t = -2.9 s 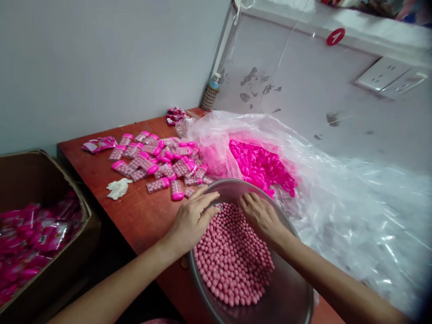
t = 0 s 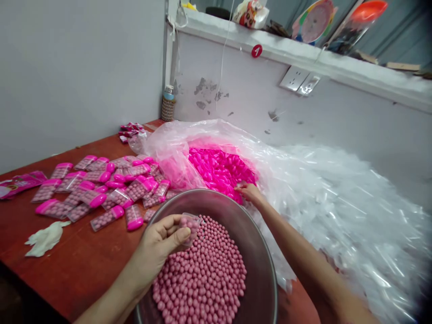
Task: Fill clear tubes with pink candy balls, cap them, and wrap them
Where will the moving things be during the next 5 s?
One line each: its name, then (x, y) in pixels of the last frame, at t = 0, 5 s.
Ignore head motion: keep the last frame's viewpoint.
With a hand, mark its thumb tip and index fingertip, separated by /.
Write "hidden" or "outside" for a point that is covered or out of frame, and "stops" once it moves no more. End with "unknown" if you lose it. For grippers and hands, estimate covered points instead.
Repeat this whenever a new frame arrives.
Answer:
left hand: (193, 228)/(193, 221) (189, 236)/(191, 217)
right hand: (235, 187)/(240, 192) (336, 270)/(325, 260)

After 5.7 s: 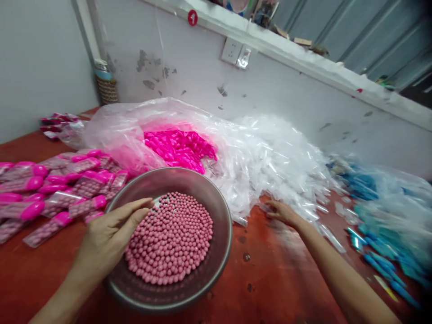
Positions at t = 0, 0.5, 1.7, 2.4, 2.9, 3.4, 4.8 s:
clear candy tube: (265, 208) (188, 193) (147, 205) (154, 207) (148, 207) (150, 205) (142, 212)
left hand: (148, 210)/(150, 200) (131, 209)/(137, 197) (148, 209)/(157, 197) (153, 205)/(161, 197) (147, 198)/(151, 193) (151, 199)/(155, 197) (145, 210)/(156, 199)
right hand: (269, 214)/(265, 206) (192, 193)/(188, 191) (151, 216)/(146, 207) (165, 212)/(164, 210) (204, 161)/(205, 164) (202, 158)/(204, 154) (160, 209)/(141, 197)

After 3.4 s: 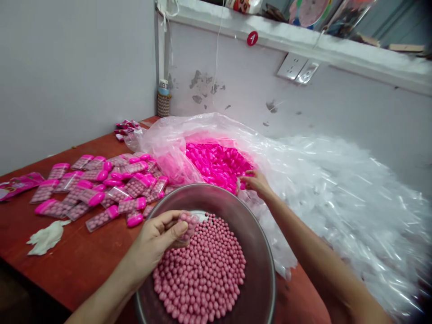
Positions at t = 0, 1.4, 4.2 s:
clear candy tube: (187, 227) (181, 237) hidden
left hand: (190, 222)/(192, 217) (184, 236)/(196, 226) (177, 210)/(176, 199)
right hand: (240, 178)/(242, 174) (199, 239)/(183, 221) (322, 287)/(328, 285)

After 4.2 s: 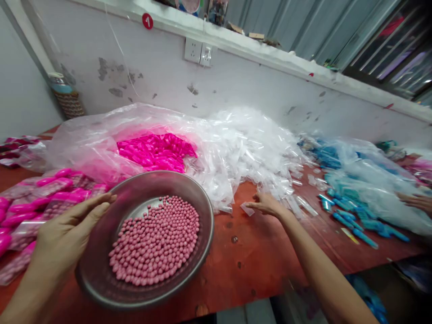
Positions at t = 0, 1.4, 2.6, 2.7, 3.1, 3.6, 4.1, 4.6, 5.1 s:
clear candy tube: (248, 209) (127, 228) (123, 212) (125, 212) (121, 209) (123, 207) (120, 213) (117, 219) (104, 213)
pink tube cap: hidden hidden hidden hidden hidden (146, 183) (132, 195) (121, 211) (108, 197)
pink tube cap: hidden hidden hidden hidden hidden (157, 174) (137, 185) (133, 190) (129, 196)
left hand: (107, 204)/(106, 197) (97, 215)/(107, 204) (123, 210)/(131, 203) (125, 211)/(132, 204) (123, 208)/(128, 200) (121, 210)/(125, 195) (119, 213)/(126, 199) (116, 218)/(128, 210) (99, 207)/(111, 193)
right hand: (247, 206)/(250, 203) (130, 234)/(119, 233) (164, 183)/(162, 181) (177, 161)/(177, 165) (175, 159)/(178, 158) (158, 177)/(151, 172) (139, 192)/(128, 187) (134, 210)/(103, 206) (133, 191)/(127, 182)

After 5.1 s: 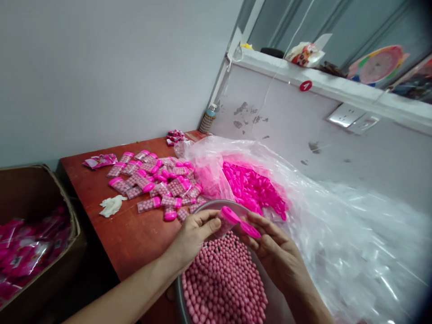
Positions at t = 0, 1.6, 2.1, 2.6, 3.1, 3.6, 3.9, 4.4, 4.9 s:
clear candy tube: hidden hidden hidden outside (217, 228) (218, 234) (218, 238) (231, 234) (231, 238)
right hand: (260, 232)/(251, 214) outside/(364, 316) (345, 315)/(340, 305) outside (224, 229)/(220, 225) (203, 244)/(196, 240) (221, 251)/(214, 228) (257, 236)/(253, 229) unknown

